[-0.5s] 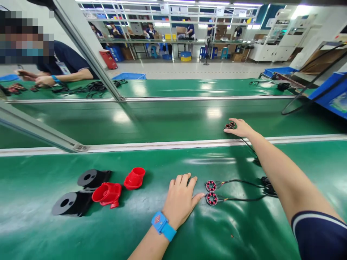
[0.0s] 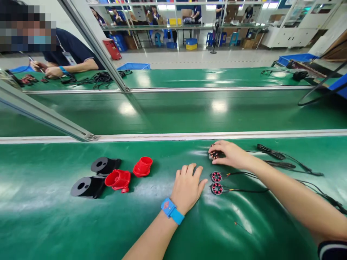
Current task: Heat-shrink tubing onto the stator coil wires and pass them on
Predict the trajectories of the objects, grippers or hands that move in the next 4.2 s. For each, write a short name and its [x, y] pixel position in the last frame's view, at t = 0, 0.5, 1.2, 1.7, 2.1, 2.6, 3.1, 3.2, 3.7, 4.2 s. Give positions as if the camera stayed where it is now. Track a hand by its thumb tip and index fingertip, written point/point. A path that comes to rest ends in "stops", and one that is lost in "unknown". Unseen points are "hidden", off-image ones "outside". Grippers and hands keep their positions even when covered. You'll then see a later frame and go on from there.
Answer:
stator coil with black cable: [213, 149] [213, 153] [213, 153] [213, 153] [212, 153] [216, 154] [215, 161] [214, 162] [217, 161] [217, 161]
stator coil with black cable: [214, 155] [215, 165] [221, 167] [218, 171] stops
left hand: [205, 179]/[202, 168] [212, 169]/[214, 167] [218, 173]/[219, 170] [212, 161]/[216, 149] [211, 156]/[213, 147] [218, 160]/[217, 151] [219, 170]/[216, 164] [219, 170]/[215, 165] [218, 169]/[216, 164] [220, 197]/[219, 189]
right hand: [213, 163]/[209, 153] [224, 160]/[219, 163] [224, 161]/[223, 166] [224, 163]/[219, 152] [220, 159]/[219, 154] [226, 148]/[221, 153] [267, 148]/[271, 151] [279, 158]/[282, 161] [290, 171]/[291, 171] [300, 193]/[293, 179]

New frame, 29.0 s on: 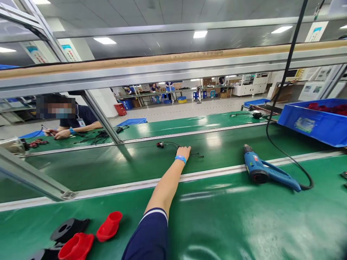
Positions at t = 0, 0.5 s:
pair of stator coils with black cables: [176, 148] [185, 165]
left hand: [192, 154]/[189, 150] [198, 167]/[198, 162]

